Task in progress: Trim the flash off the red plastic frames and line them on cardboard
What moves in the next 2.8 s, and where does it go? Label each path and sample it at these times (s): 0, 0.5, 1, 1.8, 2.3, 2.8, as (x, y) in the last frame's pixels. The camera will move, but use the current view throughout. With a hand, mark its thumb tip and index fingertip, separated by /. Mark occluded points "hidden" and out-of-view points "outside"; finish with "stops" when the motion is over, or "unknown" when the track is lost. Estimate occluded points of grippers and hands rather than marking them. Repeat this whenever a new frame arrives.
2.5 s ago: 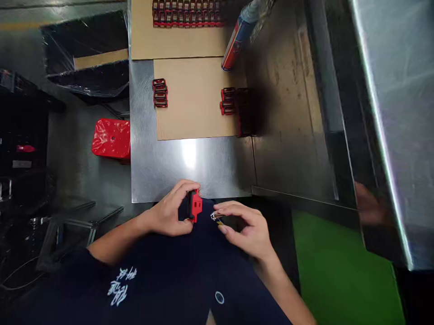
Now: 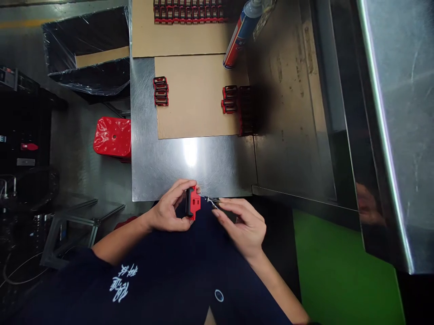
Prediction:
red and black plastic frame: (193, 202) (182, 186) (161, 110) (160, 98) (165, 98) hidden
small metal clippers: (213, 202) (223, 175) (224, 173) (225, 168) hidden hidden
left hand: (191, 219)/(196, 184) (181, 207)/(186, 171) (170, 117)/(159, 111) (166, 104)/(152, 98) (195, 150)/(197, 149) (252, 255)/(251, 252)
right hand: (216, 209)/(220, 207) (222, 176)/(224, 175) (222, 176)/(225, 173) (220, 183)/(228, 178) unknown

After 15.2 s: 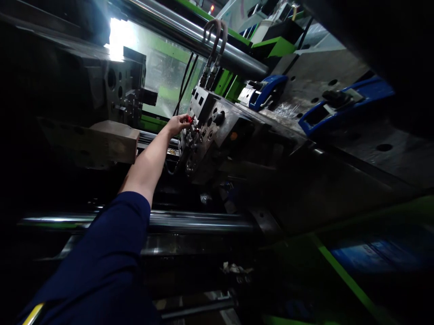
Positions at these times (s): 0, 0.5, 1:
plain red plastic insert: (189, 119) (193, 119) (197, 129)
left hand: (192, 125)/(193, 121) (193, 126)/(192, 120) (195, 168)/(197, 161)

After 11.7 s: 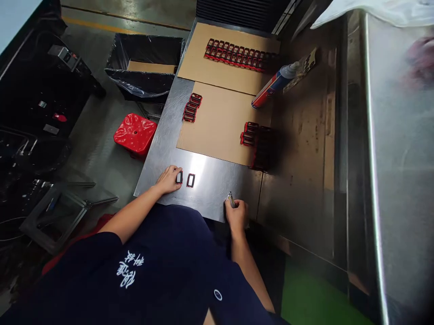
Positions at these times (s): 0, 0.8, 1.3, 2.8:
small metal clippers: (231, 199) (171, 200) (192, 191) (186, 210)
red and black plastic frame: (179, 177) (173, 190) (179, 188) (176, 200)
left hand: (180, 185)/(183, 170) (181, 178)/(179, 196) (178, 203)/(187, 176) (176, 224)/(187, 186)
right hand: (229, 198)/(234, 203) (171, 206)/(170, 196) (189, 195)/(186, 191) (181, 217)/(177, 215)

